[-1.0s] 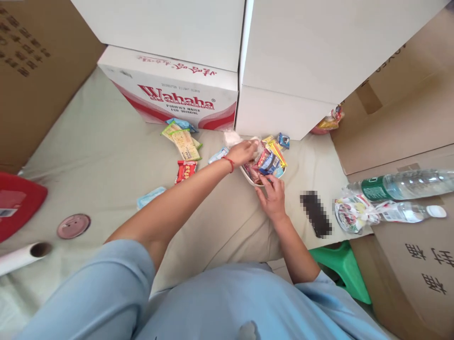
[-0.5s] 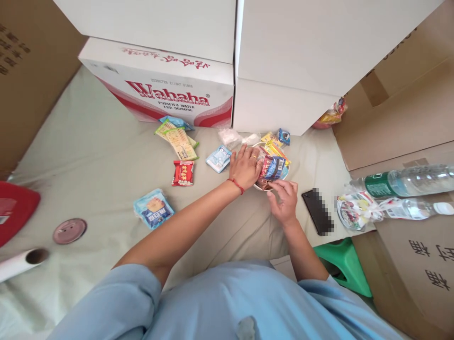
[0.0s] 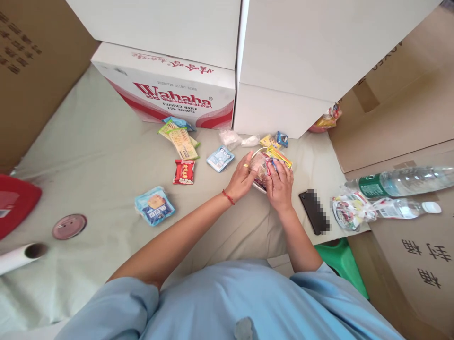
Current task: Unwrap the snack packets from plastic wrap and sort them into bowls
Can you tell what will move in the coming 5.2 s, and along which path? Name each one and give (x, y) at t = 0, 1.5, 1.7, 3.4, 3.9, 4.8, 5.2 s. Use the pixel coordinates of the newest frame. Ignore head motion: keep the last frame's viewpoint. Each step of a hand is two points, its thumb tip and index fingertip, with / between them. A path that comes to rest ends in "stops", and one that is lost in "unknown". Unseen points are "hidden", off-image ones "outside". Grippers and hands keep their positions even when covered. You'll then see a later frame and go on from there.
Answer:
white bowl of snack packets: (268, 170) (314, 156) (322, 146) (317, 132) stops
left hand: (257, 168)/(254, 153) (226, 203)/(231, 202) (226, 204)/(231, 202) (224, 203)/(230, 201) (225, 202)/(230, 203) (158, 249)/(164, 244) (175, 237)/(183, 232)
right hand: (269, 176)/(268, 162) (317, 171)/(315, 168) (320, 163)/(323, 157) (327, 119)/(327, 117) (327, 128)/(328, 124) (243, 154)/(239, 151) (226, 164)/(225, 161)

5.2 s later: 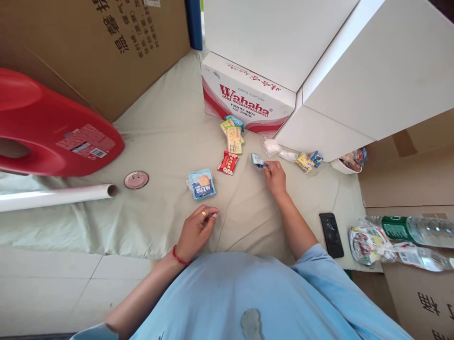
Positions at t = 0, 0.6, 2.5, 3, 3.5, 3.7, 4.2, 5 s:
clear plastic wrap sheet: (287, 154) (287, 154) (287, 154) (287, 154) (287, 154) (287, 154) (264, 180) (244, 193)
small light blue and white packet: (258, 161) (247, 203) (302, 175) stops
blue square cracker packet: (201, 184) (201, 184) (223, 189) (285, 190) (317, 178) stops
left hand: (215, 214)/(219, 213) (244, 203)/(242, 191) (226, 196)/(221, 181) (231, 204)/(226, 184) (223, 204)/(223, 194) (223, 204)/(224, 196) (232, 205)/(234, 203) (241, 196)/(235, 199)
right hand: (265, 166)/(262, 164) (256, 203)/(257, 206) (267, 199)/(263, 194) (293, 187)/(291, 188) (328, 168)/(325, 167) (315, 161)/(310, 157) (268, 189)/(269, 190) (250, 198)/(252, 199)

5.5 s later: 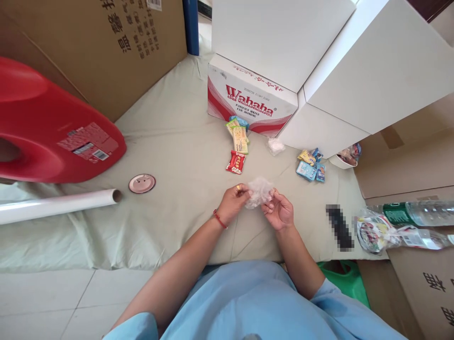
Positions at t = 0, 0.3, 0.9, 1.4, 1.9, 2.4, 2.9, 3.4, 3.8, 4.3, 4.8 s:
clear plastic wrap sheet: (259, 193) (262, 195) (256, 196) (254, 195) (269, 182) (258, 196) (264, 205) (249, 210) (250, 210) (246, 218) (246, 218)
yellow-green cracker packet: (240, 140) (240, 140) (240, 140) (240, 140) (240, 140) (240, 140) (240, 140) (240, 140) (240, 140) (240, 140) (261, 142)
left hand: (256, 193)/(250, 190) (245, 183)/(241, 189) (241, 181)/(239, 187) (244, 184)/(242, 186) (226, 181)/(228, 184) (242, 207)/(248, 201) (231, 224)/(231, 194) (213, 225)/(217, 190) (212, 200)/(212, 191) (224, 199)/(223, 183) (225, 199)/(224, 183)
right hand: (274, 194)/(275, 195) (285, 189)/(285, 191) (271, 193)/(269, 192) (266, 196)/(269, 188) (306, 188)/(308, 185) (266, 208)/(258, 211) (297, 220)/(288, 219) (277, 225)/(267, 215) (214, 248)/(204, 245) (254, 158)/(253, 158) (257, 152)/(264, 140)

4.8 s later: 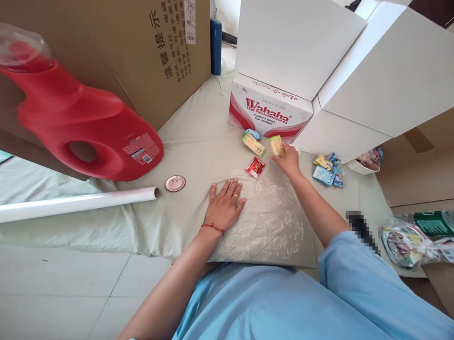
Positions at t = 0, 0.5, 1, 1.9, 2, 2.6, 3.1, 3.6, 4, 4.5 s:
yellow-green cracker packet: (277, 146) (258, 206) (260, 206) (302, 216) (308, 208) (255, 202) (258, 201) (258, 203) (263, 206) (263, 206)
left hand: (243, 199)/(242, 185) (243, 198)/(242, 183) (242, 197)/(242, 183) (240, 197)/(240, 182) (240, 196)/(239, 181) (238, 200)/(243, 186) (239, 200)/(243, 186) (247, 215)/(249, 194) (238, 228)/(233, 196) (237, 224)/(233, 196)
right hand: (273, 156)/(279, 144) (261, 218)/(255, 202) (264, 215)/(258, 207) (307, 206)/(307, 217) (314, 199)/(308, 209) (258, 191)/(258, 196) (277, 253)/(270, 249) (262, 212)/(255, 198) (266, 205)/(261, 200) (251, 158)/(251, 145)

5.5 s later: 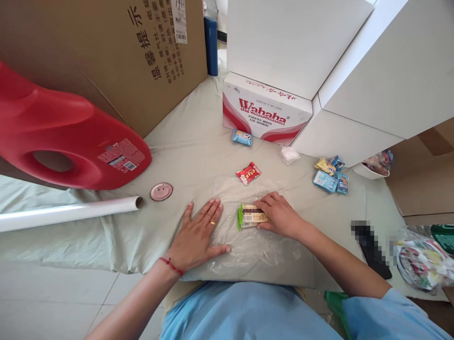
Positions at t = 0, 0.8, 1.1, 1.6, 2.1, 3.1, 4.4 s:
clear plastic wrap sheet: (255, 232) (255, 232) (255, 232) (254, 222) (254, 220) (261, 209) (253, 207)
right hand: (258, 227)/(252, 206) (256, 222)/(252, 203) (255, 225)/(251, 204) (274, 257)/(269, 232) (282, 233)/(282, 234) (252, 187)/(255, 188) (246, 183)/(252, 190)

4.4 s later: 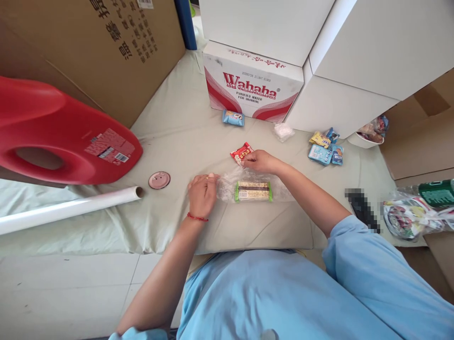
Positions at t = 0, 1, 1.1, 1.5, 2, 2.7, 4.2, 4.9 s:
clear plastic wrap sheet: (250, 185) (254, 183) (255, 182) (256, 181) (257, 181) (259, 181) (247, 191) (249, 196)
left hand: (212, 174)/(220, 181) (222, 184)/(215, 191) (230, 184)/(220, 192) (205, 191)/(203, 198) (220, 186)/(215, 193) (231, 189)/(232, 183) unknown
right hand: (241, 163)/(247, 170) (247, 196)/(239, 197) (247, 197)/(238, 197) (247, 196)/(238, 196) (246, 196)/(237, 191) (247, 200)/(237, 194) (258, 204)/(250, 206) (264, 200)/(247, 197)

